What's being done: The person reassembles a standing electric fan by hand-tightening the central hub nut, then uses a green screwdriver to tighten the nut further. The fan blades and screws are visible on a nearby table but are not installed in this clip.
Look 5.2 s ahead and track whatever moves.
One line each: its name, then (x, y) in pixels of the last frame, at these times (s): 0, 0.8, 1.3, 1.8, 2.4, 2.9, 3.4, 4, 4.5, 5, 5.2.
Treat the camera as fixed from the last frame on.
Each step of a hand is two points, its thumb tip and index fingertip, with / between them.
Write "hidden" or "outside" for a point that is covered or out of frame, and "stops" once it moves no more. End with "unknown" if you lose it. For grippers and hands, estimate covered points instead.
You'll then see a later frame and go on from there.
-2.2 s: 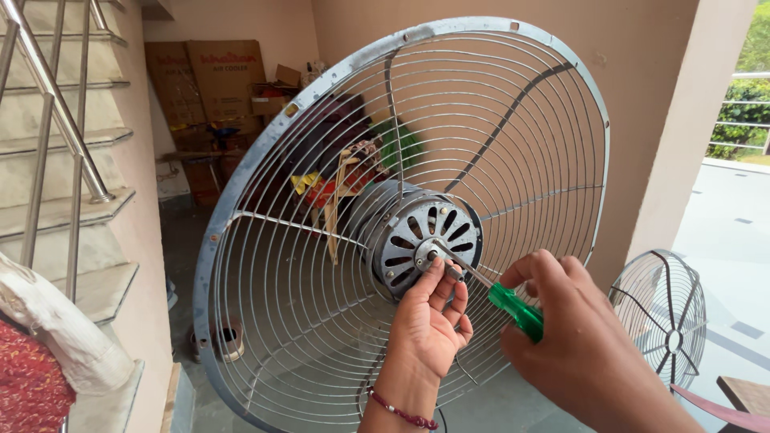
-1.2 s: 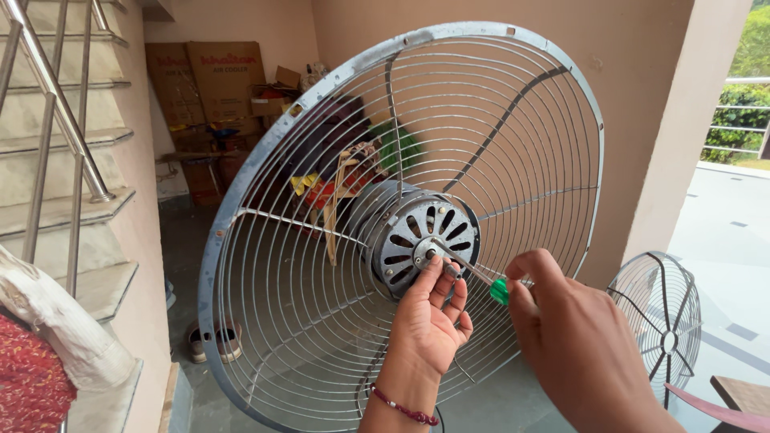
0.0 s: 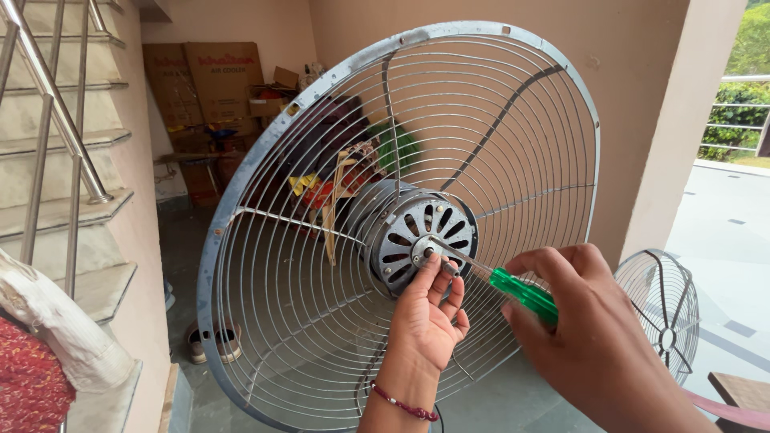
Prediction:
green-handled screwdriver: (496, 277) (497, 283) (477, 269) (463, 282) (484, 281) (482, 290) (485, 286) (505, 265) (479, 277) (492, 276) (494, 266)
right hand: (517, 306)/(516, 270) (518, 330)/(501, 284) (494, 304)/(488, 279) (482, 322)/(486, 289) (528, 272)/(481, 273) (512, 378)/(477, 324) (533, 367)/(499, 327) (560, 322)/(522, 262) (492, 281)/(482, 272) (492, 301)/(494, 254) (524, 294)/(503, 254)

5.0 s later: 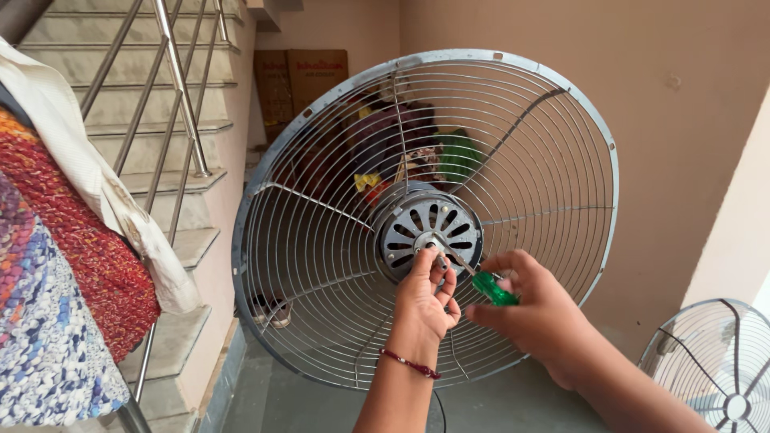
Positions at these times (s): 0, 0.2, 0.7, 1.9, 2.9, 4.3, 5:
green-handled screwdriver: (480, 279) (482, 270) (475, 260) (464, 253) (468, 266) (462, 283) (454, 288)
left hand: (435, 247)/(437, 259) (436, 247)/(438, 258) (436, 244)/(438, 257) (438, 244)/(438, 257) (437, 241)/(438, 254) (387, 266)/(380, 256) (367, 278)/(360, 258)
right hand: (474, 301)/(487, 260) (506, 300)/(492, 260) (489, 274)/(484, 251) (491, 292)/(486, 274) (465, 259)/(453, 267) (468, 295)/(465, 271) (462, 307)/(458, 276)

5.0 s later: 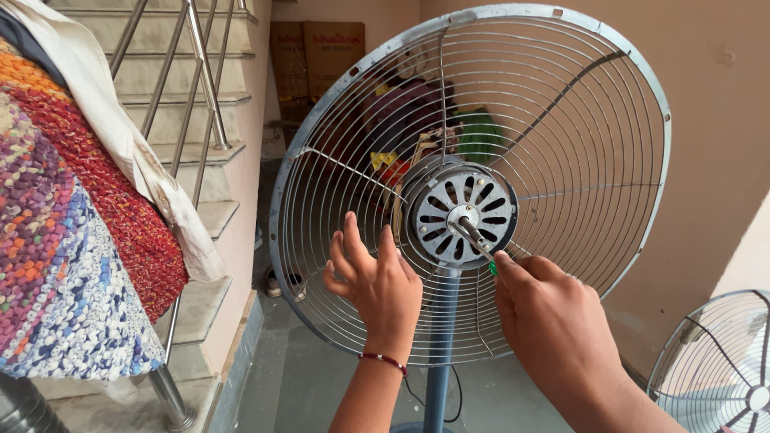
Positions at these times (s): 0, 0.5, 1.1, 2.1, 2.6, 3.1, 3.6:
left hand: (395, 253)/(389, 232) (394, 255)/(389, 234) (392, 263)/(387, 235) (392, 263)/(388, 234) (394, 267)/(387, 233) stops
right hand: (501, 284)/(496, 253) (500, 288)/(495, 257) (491, 270)/(487, 258) (515, 281)/(499, 253) (504, 251)/(497, 254) (486, 306)/(474, 261) (507, 274)/(502, 255)

